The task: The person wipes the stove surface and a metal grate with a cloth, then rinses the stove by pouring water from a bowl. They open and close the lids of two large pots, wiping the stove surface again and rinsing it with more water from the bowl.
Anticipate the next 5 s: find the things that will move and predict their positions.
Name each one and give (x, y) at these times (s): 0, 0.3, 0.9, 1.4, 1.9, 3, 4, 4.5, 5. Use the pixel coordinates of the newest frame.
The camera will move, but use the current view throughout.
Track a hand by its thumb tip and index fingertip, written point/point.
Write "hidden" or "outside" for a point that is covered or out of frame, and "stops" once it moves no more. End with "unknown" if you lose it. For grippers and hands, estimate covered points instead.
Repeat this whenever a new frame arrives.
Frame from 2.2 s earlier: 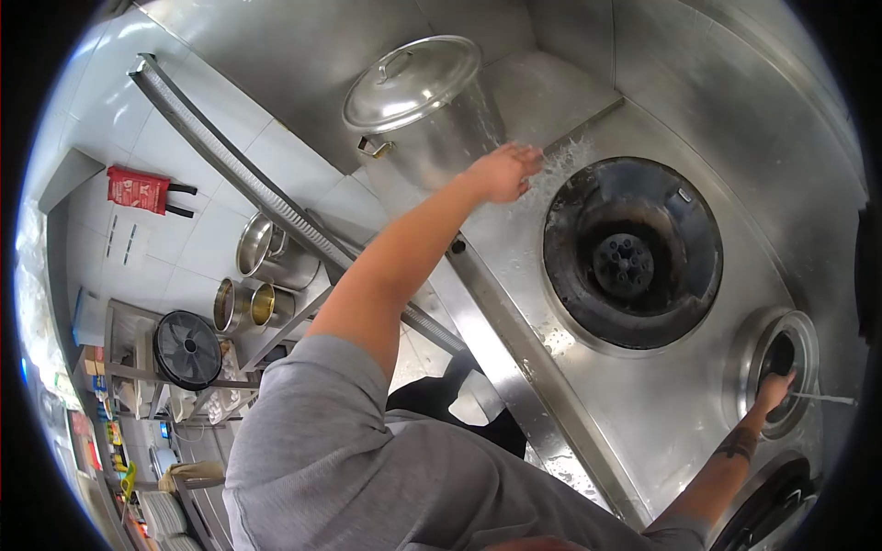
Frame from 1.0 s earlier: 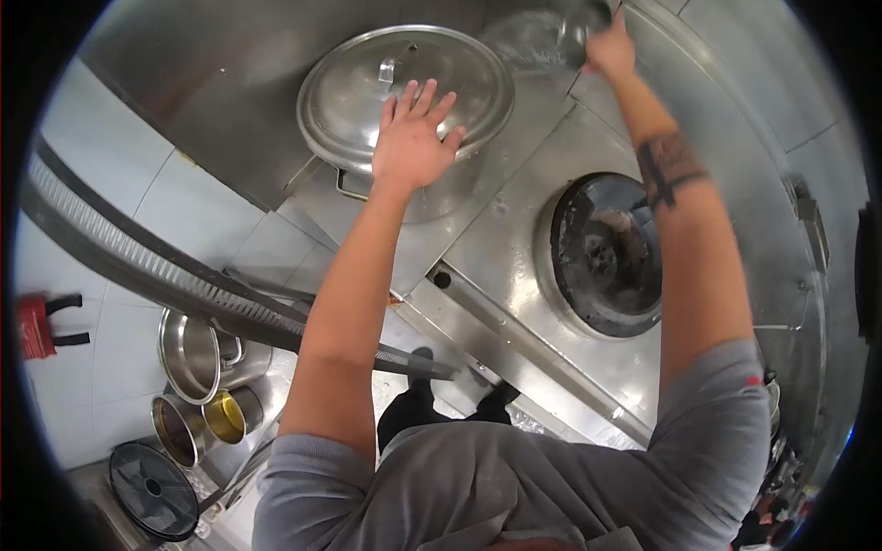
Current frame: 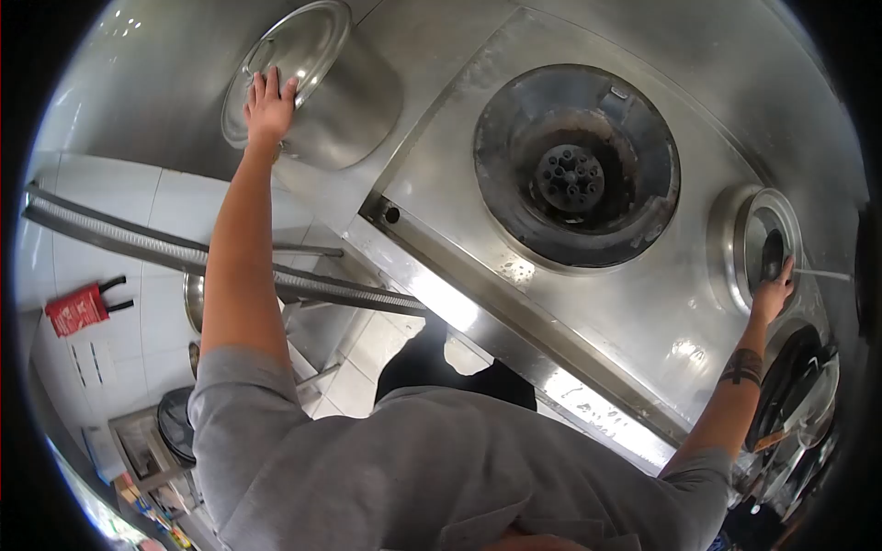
small steel bowl: (773, 256) (769, 253) outside (784, 152) (763, 241) (722, 83) (386, 220) (480, 301) (514, 343)
domed steel pot lid: (285, 72) (284, 67) (300, 69) (310, 69) (269, 103) (302, 89) (318, 78) (298, 71) (303, 57)
left hand: (294, 76)/(273, 61) (294, 73)/(270, 64) (288, 82)/(269, 65) (293, 84)/(273, 65) (298, 81)/(280, 64) (285, 92)/(279, 76) (366, 195)/(366, 177) (244, 82)/(231, 76) (264, 35)/(253, 34)
right hand: (773, 276)/(793, 252) (768, 259)/(769, 257) outside (791, 166)/(805, 136) (763, 255)/(779, 242) (736, 126)/(736, 124) (389, 244)/(405, 222) (477, 330)/(503, 312) (510, 374)/(537, 357)

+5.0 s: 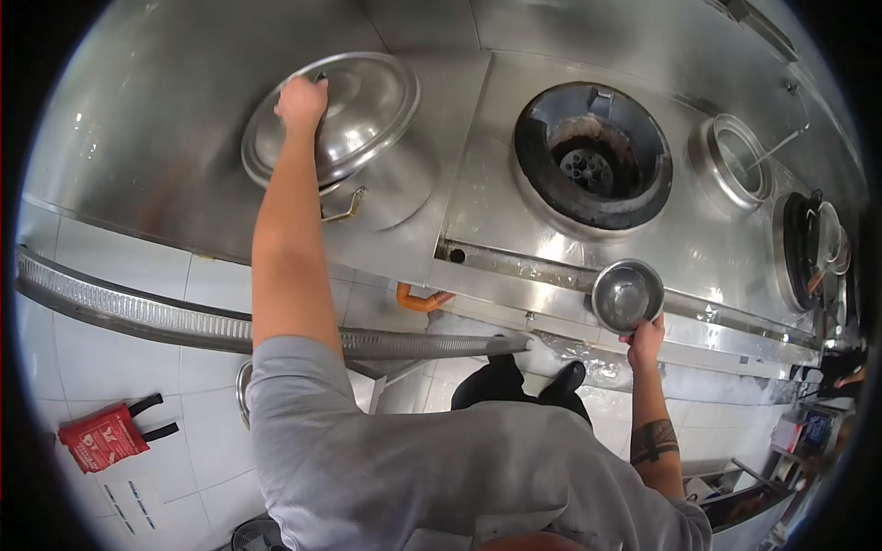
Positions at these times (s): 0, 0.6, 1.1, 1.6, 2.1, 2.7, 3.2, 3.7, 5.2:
small steel bowl: (627, 296) (629, 305) (631, 298) (615, 287) (607, 275) (555, 258) hidden hidden (730, 147)
domed steel pot lid: (331, 120) (365, 65) (402, 94) (339, 125) (338, 131) (337, 128) (338, 128) (338, 127) (368, 49)
large steel stockpot: (380, 179) (380, 179) (380, 179) (380, 179) (380, 179) (384, 173) (388, 168) (392, 163) (420, 80)
left hand: (328, 79)/(308, 81) (431, 44)/(425, 35) (407, 64)/(403, 55) (302, 103)/(292, 103) (316, 171)/(283, 175) (317, 166)/(295, 174) unknown
right hand: (637, 319)/(648, 297) (641, 326)/(650, 303) (642, 322)/(651, 296) (630, 311)/(640, 286) (619, 301)/(628, 279) (572, 278)/(576, 257) unknown

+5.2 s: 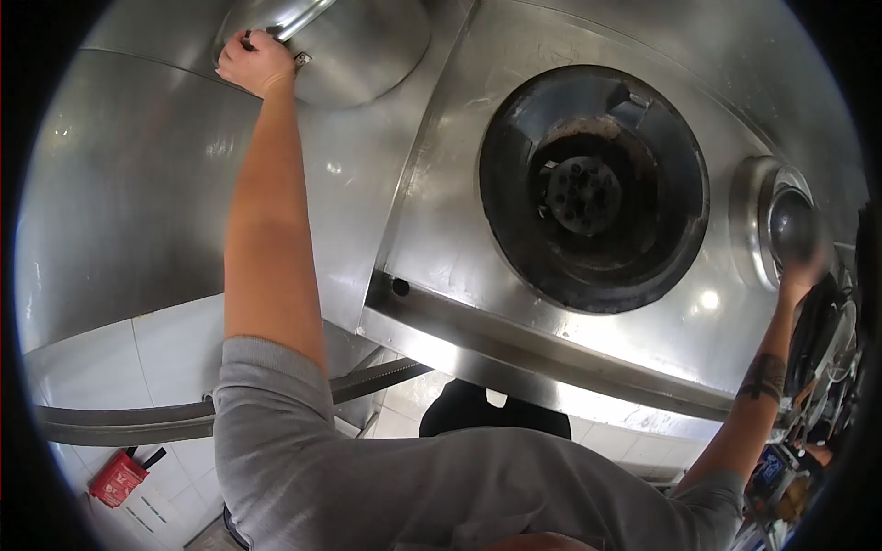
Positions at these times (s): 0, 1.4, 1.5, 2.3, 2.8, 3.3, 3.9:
domed steel pot lid: (276, 17) outside stops
left hand: (255, 32)/(244, 31) (378, 258)/(372, 264) (387, 256)/(380, 259) (380, 319)/(383, 316) (467, 376)/(447, 355) (652, 422)/(653, 402) (669, 437)/(684, 415)
right hand: (802, 250)/(820, 235) (763, 311)/(772, 298) (739, 357)/(747, 344) (601, 505)/(606, 493) (611, 511)/(615, 500) (607, 527)/(609, 522) (769, 472)/(773, 465)

